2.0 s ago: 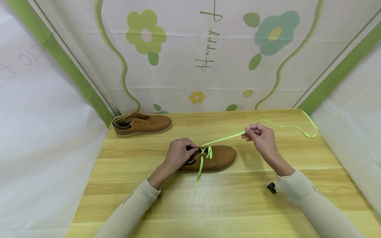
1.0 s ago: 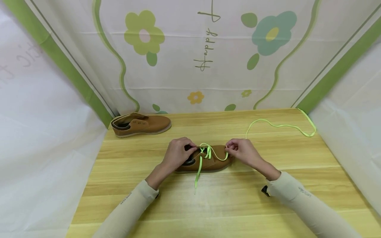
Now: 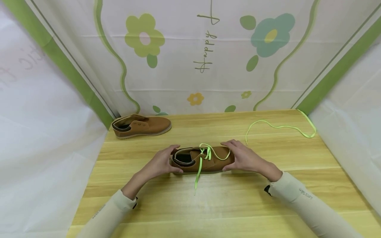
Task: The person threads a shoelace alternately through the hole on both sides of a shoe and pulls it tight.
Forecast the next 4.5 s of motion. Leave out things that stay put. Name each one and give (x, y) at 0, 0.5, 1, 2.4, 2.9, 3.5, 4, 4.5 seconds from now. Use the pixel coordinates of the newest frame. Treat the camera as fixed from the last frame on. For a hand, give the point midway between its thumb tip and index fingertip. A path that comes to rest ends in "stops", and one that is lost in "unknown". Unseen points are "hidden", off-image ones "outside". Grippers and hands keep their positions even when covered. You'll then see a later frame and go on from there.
brown leather shoe: (204, 161) (204, 160) (206, 149) (213, 122) stops
neon green shoelace: (206, 152) (206, 152) (209, 140) (217, 115) stops
left hand: (181, 159) (181, 164) (184, 151) (195, 120) (191, 121) (156, 121) (125, 120) (116, 125)
right hand: (222, 158) (223, 159) (225, 147) (231, 121) (231, 122) (216, 119) (183, 131) (172, 133)

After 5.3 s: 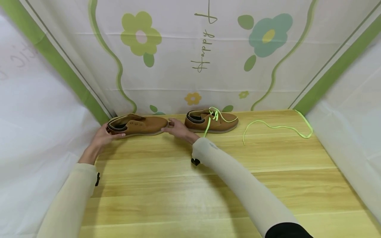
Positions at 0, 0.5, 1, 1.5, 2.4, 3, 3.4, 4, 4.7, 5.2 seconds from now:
brown leather shoe: (138, 126) (138, 128) (142, 132) (145, 133) (177, 143) (193, 155) (195, 158) stops
left hand: (119, 128) (118, 130) (119, 133) (123, 137) (152, 146) (169, 157) (172, 161) (173, 162) (179, 155) (191, 160)
right hand: (164, 123) (165, 124) (168, 126) (173, 128) (205, 141) (222, 153) (224, 156) (225, 157) (242, 143) (246, 140)

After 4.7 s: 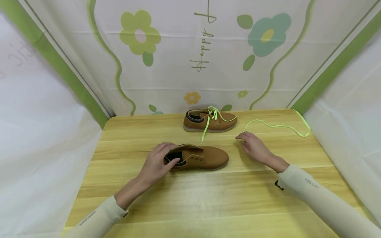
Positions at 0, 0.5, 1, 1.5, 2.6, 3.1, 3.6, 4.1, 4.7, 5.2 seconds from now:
neon green shoelace: (286, 126) (286, 126) (286, 126) (287, 127) (265, 142) (261, 146) (258, 148) (257, 149) stops
left hand: (178, 154) (190, 159) (194, 161) (197, 161) (197, 161) (197, 161) (197, 162) (197, 164) stops
right hand: (240, 142) (245, 139) (245, 143) (242, 142) (217, 164) (208, 169) (205, 169) (203, 166) (200, 165) (199, 165)

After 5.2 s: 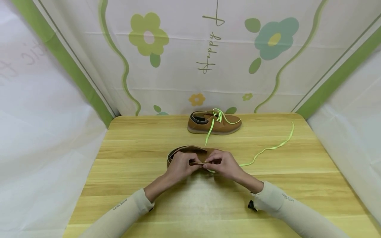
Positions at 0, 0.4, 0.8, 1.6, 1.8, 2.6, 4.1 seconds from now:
neon green shoelace: (260, 152) (253, 158) (237, 171) (223, 172) (219, 173) (216, 174) (215, 173)
left hand: (201, 167) (202, 168) (201, 167) (200, 167) (200, 167) (202, 158) (202, 148)
right hand: (204, 167) (207, 163) (216, 152) (249, 124) (254, 122) (240, 135) (219, 156)

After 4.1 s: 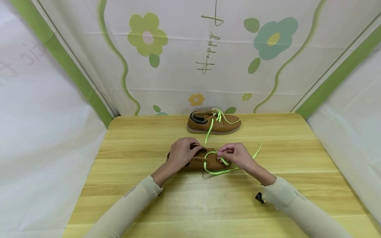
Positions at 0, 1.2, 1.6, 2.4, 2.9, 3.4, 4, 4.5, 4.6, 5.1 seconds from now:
right hand: (219, 156) (207, 154) (207, 154) (205, 149) (203, 151) (202, 151) (207, 145) (220, 136) (223, 135) (238, 131)

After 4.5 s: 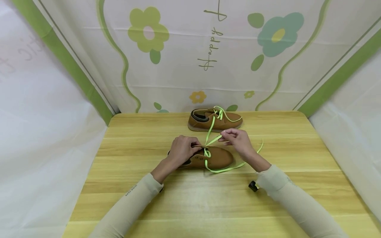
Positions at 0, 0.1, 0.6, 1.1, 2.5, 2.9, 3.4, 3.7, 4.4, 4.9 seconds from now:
neon green shoelace: (213, 171) (213, 171) (209, 169) (207, 162) (205, 153) stops
left hand: (201, 149) (201, 149) (202, 149) (201, 150) (202, 150) (201, 148) (196, 146) (197, 154) (198, 160) (197, 161)
right hand: (222, 134) (225, 133) (240, 129) (254, 128) (269, 127) (257, 127) (243, 136) (234, 143) (215, 161) (209, 167)

